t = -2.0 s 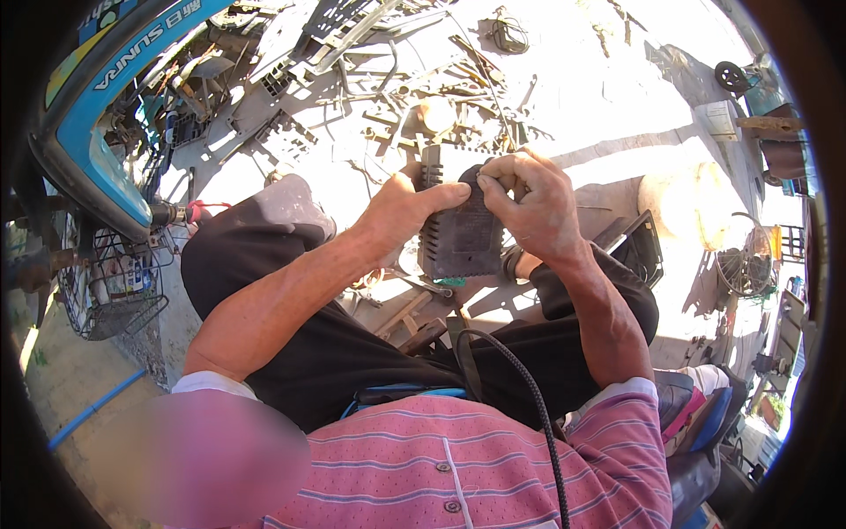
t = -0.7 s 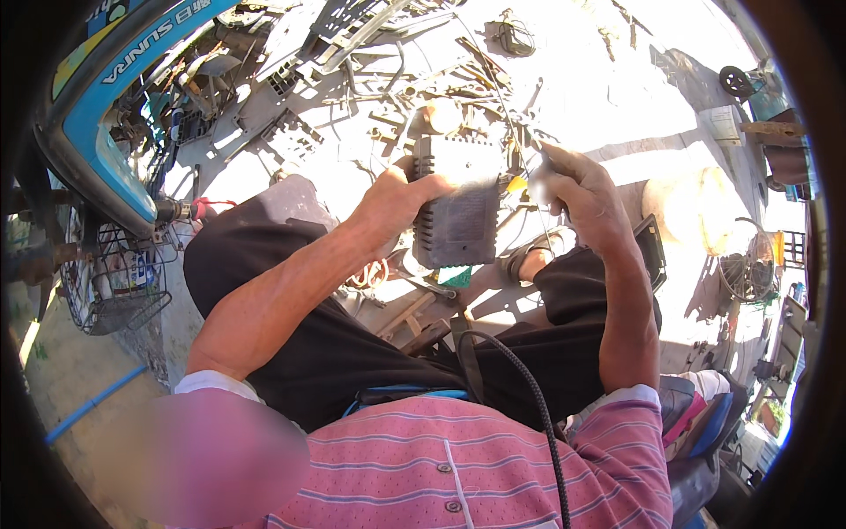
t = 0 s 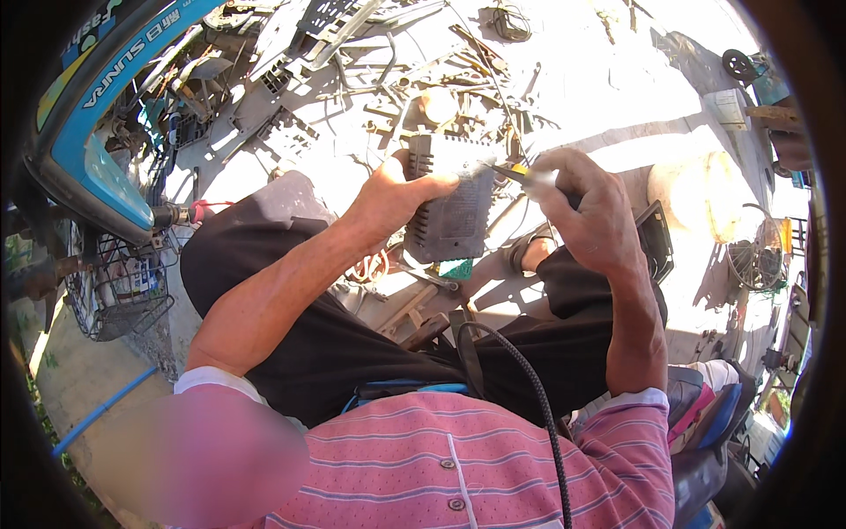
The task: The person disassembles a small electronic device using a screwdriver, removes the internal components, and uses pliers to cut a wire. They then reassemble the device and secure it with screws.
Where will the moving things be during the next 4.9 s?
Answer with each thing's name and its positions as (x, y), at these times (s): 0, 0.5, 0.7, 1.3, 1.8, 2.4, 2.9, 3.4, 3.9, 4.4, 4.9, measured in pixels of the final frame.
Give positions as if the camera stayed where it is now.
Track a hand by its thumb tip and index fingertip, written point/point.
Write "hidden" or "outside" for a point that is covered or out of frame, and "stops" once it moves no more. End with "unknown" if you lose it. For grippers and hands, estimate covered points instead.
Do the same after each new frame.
black plastic battery charger: (451, 200) (450, 200) (449, 200) (449, 202) (450, 203) (451, 204) (451, 205) (446, 204) (439, 200) (427, 187) (416, 179)
black-handled screwdriver: (531, 181) (535, 179) (534, 179) (532, 181) (529, 182) (527, 182) (530, 185) (517, 185) (506, 176) (490, 183) (475, 183)
left hand: (451, 181)/(439, 167) (451, 180)/(440, 168) (450, 182)/(443, 169) (449, 183)/(442, 172) (448, 185)/(439, 173) (452, 185)/(438, 170) (456, 191)/(446, 180) (450, 188)/(445, 179) (445, 185)/(439, 177) (439, 185)/(412, 155) (435, 191)/(426, 155)
right hand: (545, 193)/(541, 175) (539, 191)/(537, 169) (537, 191)/(537, 167) (533, 194)/(535, 171) (534, 196)/(528, 178) (533, 197)/(527, 180) (520, 194)/(527, 179) (507, 187)/(514, 169) (505, 188)/(515, 168) (489, 194)/(496, 177) (479, 187)/(489, 195)

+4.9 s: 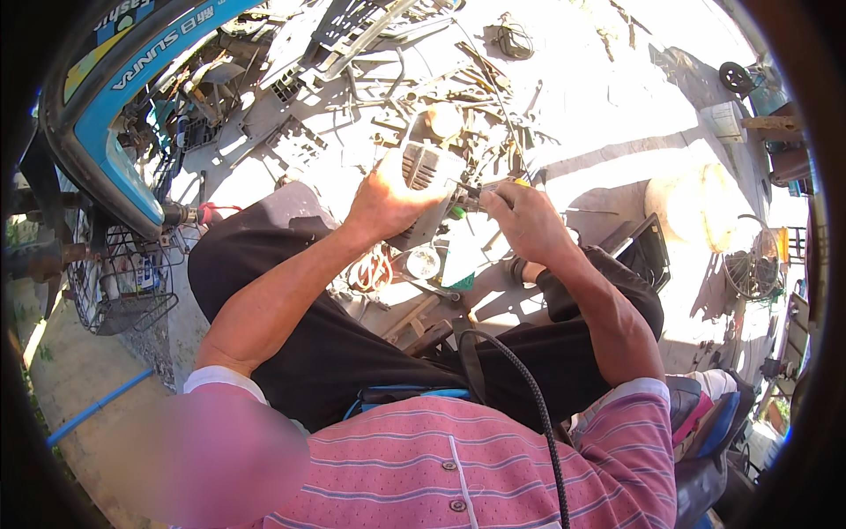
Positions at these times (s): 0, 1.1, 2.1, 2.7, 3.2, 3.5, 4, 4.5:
black plastic battery charger: (426, 188) (426, 164) (435, 163) (437, 166) (435, 157) stops
black-handled screwdriver: (481, 193) (471, 190) (483, 196) (481, 189) (483, 192) (487, 190) (483, 191) (498, 205)
left hand: (443, 199)/(435, 165) (436, 188)/(400, 154) (443, 191)/(410, 161) (443, 192)/(410, 156) (442, 187)/(404, 149) stops
right hand: (485, 196)/(493, 204) (481, 189)/(470, 203) (481, 198)/(481, 192) (481, 187)/(480, 199) (472, 194)/(473, 197) (477, 188)/(481, 184) (472, 189)/(473, 197) (481, 178)/(475, 197)

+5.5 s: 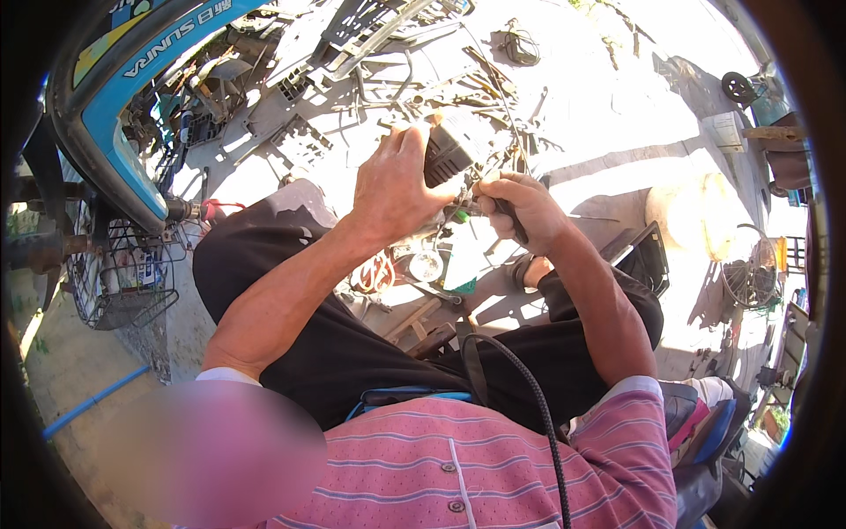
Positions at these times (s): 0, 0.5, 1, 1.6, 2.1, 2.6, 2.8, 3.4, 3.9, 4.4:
black plastic battery charger: (446, 156) (446, 162) (447, 153) (446, 148) (449, 149) (448, 149) (449, 149) (447, 150) (441, 157) (465, 143)
black-handled screwdriver: (502, 206) (493, 192) (493, 185) (496, 199) (498, 202) (494, 186) (494, 188) (492, 185) (515, 177) (514, 225)
left hand: (450, 188)/(417, 141) (452, 190)/(418, 144) (454, 186)/(417, 146) (451, 183)/(418, 139) (452, 188)/(419, 140) (452, 186)/(416, 144) (455, 187)/(418, 145) (452, 186)/(417, 144) (426, 129)/(422, 128) (447, 143)/(450, 149)

